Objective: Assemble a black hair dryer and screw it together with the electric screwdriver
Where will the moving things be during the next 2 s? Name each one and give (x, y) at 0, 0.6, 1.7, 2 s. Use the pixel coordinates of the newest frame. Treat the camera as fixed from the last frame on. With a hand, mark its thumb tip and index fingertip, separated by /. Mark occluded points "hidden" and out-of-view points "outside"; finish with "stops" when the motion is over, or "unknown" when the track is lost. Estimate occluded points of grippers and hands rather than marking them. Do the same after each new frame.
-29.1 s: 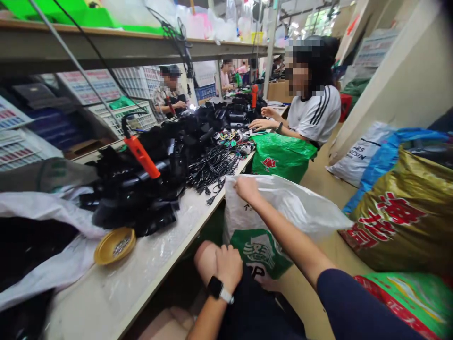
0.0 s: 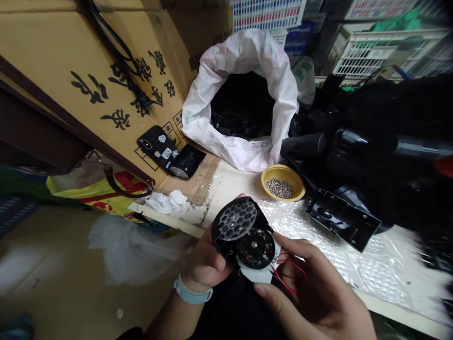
black plastic housing half with honeycomb lens: (237, 231) (229, 250) (250, 236) (254, 244)
motor module with black disc and red wires: (256, 255) hidden (252, 238) (258, 250)
left hand: (226, 265)/(244, 199) (249, 316)/(234, 213) (243, 232)/(243, 212) (256, 246)/(251, 214)

